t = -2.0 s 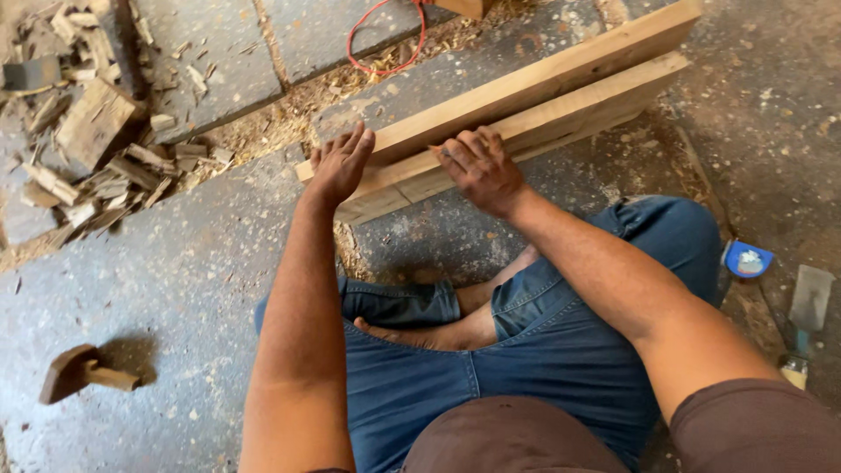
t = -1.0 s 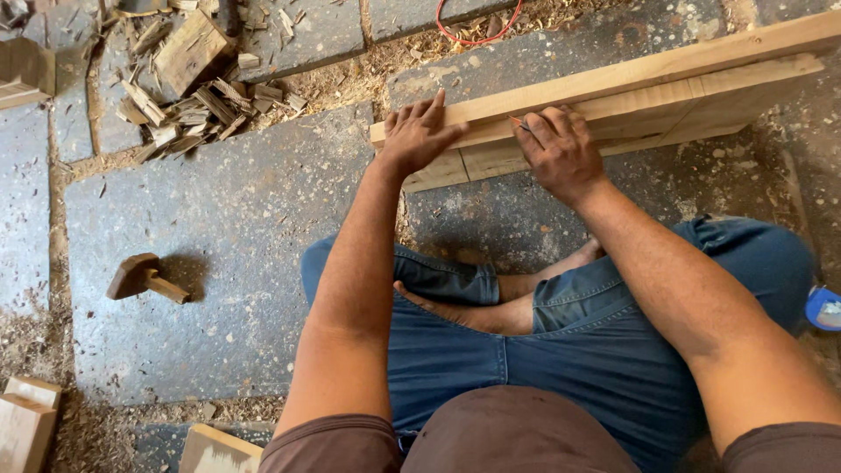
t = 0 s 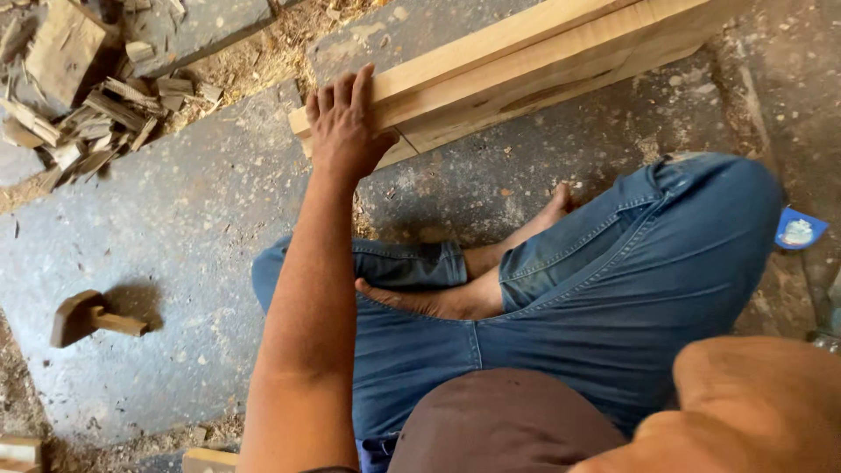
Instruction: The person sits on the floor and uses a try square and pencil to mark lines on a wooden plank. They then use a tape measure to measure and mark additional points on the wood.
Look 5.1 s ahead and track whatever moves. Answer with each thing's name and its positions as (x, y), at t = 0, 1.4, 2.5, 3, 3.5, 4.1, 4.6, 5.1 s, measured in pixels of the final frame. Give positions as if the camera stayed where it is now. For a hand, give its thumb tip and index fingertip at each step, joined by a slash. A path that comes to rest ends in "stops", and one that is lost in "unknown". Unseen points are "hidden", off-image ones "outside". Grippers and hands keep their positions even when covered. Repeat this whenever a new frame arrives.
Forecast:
wide wooden plank with small knot hole: (506, 37) (489, 37) (490, 33) (500, 34) (525, 40) (498, 39) (481, 21) (453, 41)
wooden plank with pencil lines and dark oval knot: (526, 76) (526, 76) (526, 76) (526, 76) (535, 106) (541, 151) (556, 124) outside
pencil: hidden outside outside outside (492, 86) (542, 119) (532, 87) hidden
left hand: (396, 146)/(363, 66) (385, 139)/(355, 61) (384, 140)/(352, 60) (383, 140)/(348, 61) (362, 99)/(340, 61) (363, 104)/(348, 54) (357, 59)/(326, 70) (323, 58)/(329, 57)
right hand: (523, 397)/(509, 393) (628, 2)/outside outside outside (498, 126)/(477, 99) (577, 163)/(541, 136) (545, 145)/(522, 117) (675, 76)/(706, 9)

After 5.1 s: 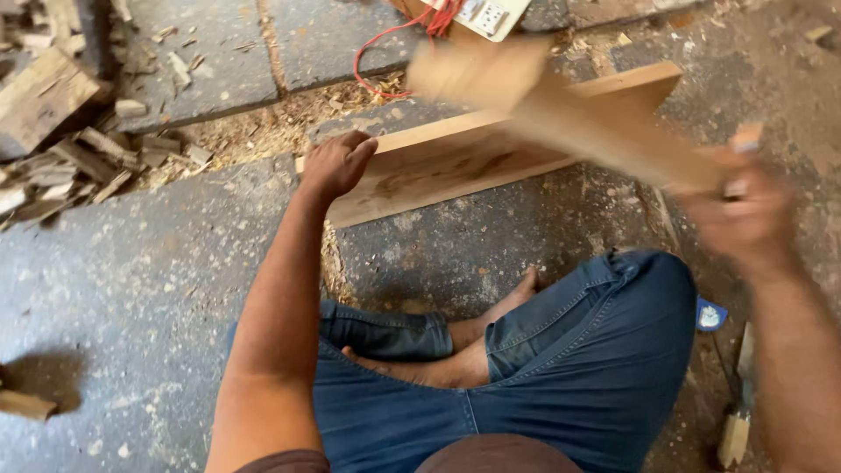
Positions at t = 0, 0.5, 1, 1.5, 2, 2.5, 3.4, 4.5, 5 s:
wide wooden plank with small knot hole: (480, 147) (476, 140) (506, 134) (485, 132) (499, 109) (480, 115) (500, 114) (452, 157) (442, 197)
wooden plank with pencil lines and dark oval knot: (578, 118) (700, 163) (521, 214) (494, 216) (519, 162) (506, 172) (537, 202) (514, 248) (514, 248)
pencil: hidden hidden hidden hidden (511, 198) (501, 151) (533, 146) hidden hidden
left hand: (372, 141)/(369, 140) (357, 150)/(361, 148) (381, 162)/(381, 150) (406, 155)/(372, 147) (391, 130)/(375, 134) (392, 137)/(376, 135) (397, 151)/(374, 127) (471, 166)/(434, 151) (444, 179)/(409, 171)
right hand: (665, 197)/(685, 160) (784, 222)/outside (528, 219)/(539, 211) (500, 215)/(509, 214) (475, 213)/(513, 174) (507, 169)/(489, 138) (516, 197)/(526, 171) (660, 149)/(672, 142) (602, 184)/(639, 175)

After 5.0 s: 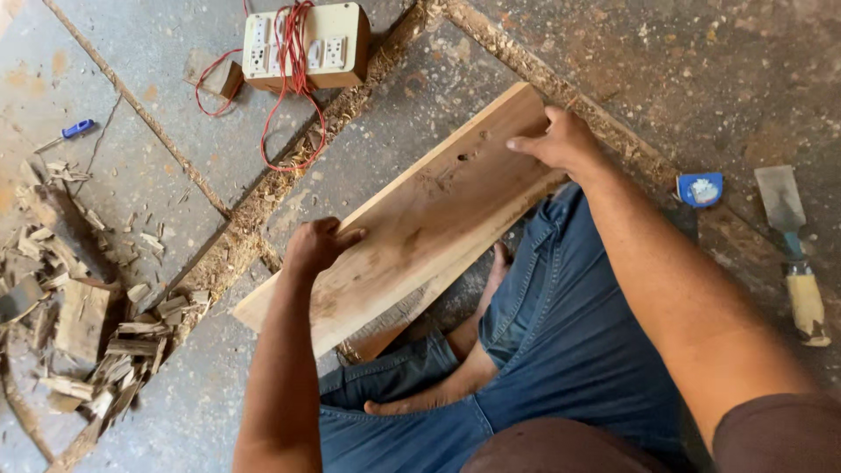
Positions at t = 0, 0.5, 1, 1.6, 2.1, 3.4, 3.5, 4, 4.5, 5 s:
wide wooden plank with small knot hole: (414, 217) (435, 235) (415, 232) (438, 203) (400, 226) stops
pencil: hidden hidden hidden hidden hidden (334, 191) (305, 213) (328, 198) (413, 216) (289, 263)
dark metal try square: hidden hidden hidden hidden (391, 198) (357, 254) (356, 255) (364, 254) (353, 262) (357, 264)
left hand: (364, 236)/(333, 245) (377, 251)/(354, 230) (441, 300)/(411, 267) (328, 317)/(303, 329) (366, 232)/(292, 228) (351, 190)/(339, 185) (355, 191)/(337, 183) (360, 189)/(350, 184) (347, 195)/(342, 194) (352, 199)/(340, 196)
right hand: (509, 150)/(549, 112) (636, 139)/(653, 122) (671, 283)/(681, 280) (737, 283)/(745, 284) (427, 296)/(422, 288) (337, 194)/(338, 191) (302, 213)/(309, 215) (331, 199)/(331, 194) (414, 234)/(406, 214) (282, 261)/(295, 257)

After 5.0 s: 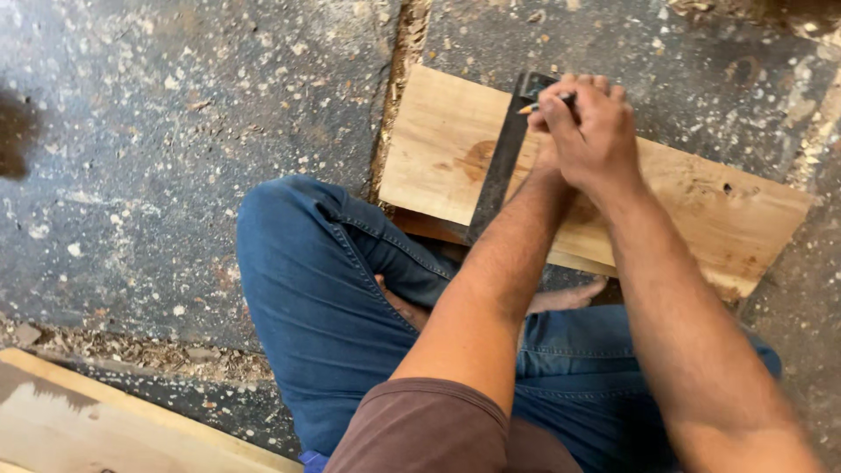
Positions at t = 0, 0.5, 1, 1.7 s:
pencil: (545, 104) (643, 106) outside hidden
dark metal try square: (509, 145) (522, 145) (599, 171) (705, 273)
blue tape measure: (718, 408) (718, 408) (718, 408) (755, 340)
left hand: (611, 112)/(608, 90) (620, 109)/(623, 81) (726, 210)/(708, 193) (774, 385)/(808, 346)
right hand: (552, 98)/(551, 104) (638, 105)/(631, 102) outside (716, 366)/(776, 335)

